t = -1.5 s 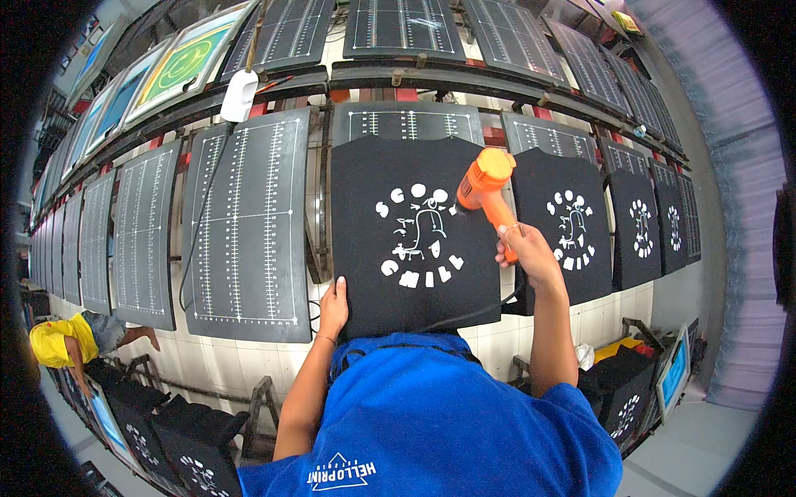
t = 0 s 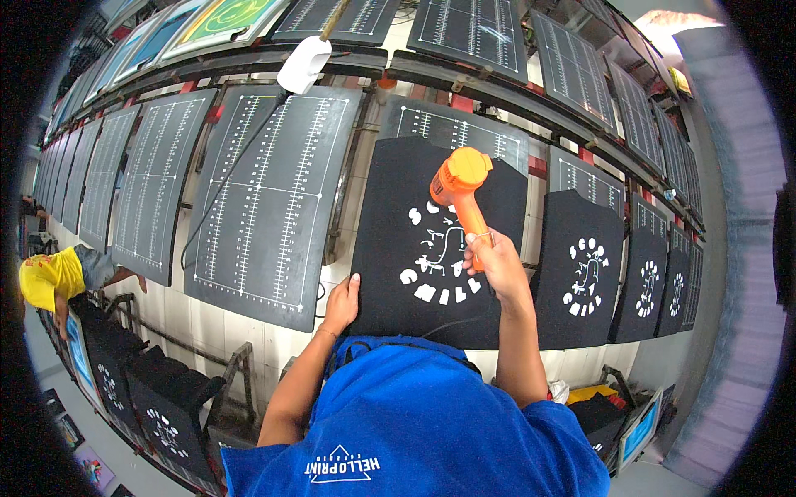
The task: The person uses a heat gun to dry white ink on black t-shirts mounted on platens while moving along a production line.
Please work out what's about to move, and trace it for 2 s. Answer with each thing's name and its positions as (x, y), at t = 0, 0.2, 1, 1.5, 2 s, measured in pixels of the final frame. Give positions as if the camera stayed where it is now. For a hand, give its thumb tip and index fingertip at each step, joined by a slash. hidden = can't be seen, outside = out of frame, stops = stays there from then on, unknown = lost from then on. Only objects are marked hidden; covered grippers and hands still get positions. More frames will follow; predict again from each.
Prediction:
orange heat gun: (463, 189) (460, 187) (438, 201) (460, 244) (537, 259)
left hand: (354, 276)/(356, 282) (356, 276)/(357, 282) (356, 276)/(357, 284) (356, 275)/(357, 284) (241, 217)/(228, 210)
right hand: (473, 233)/(468, 240) (469, 232)/(466, 239) (452, 252)/(450, 256) (475, 295)/(471, 296) (527, 302)/(519, 300)

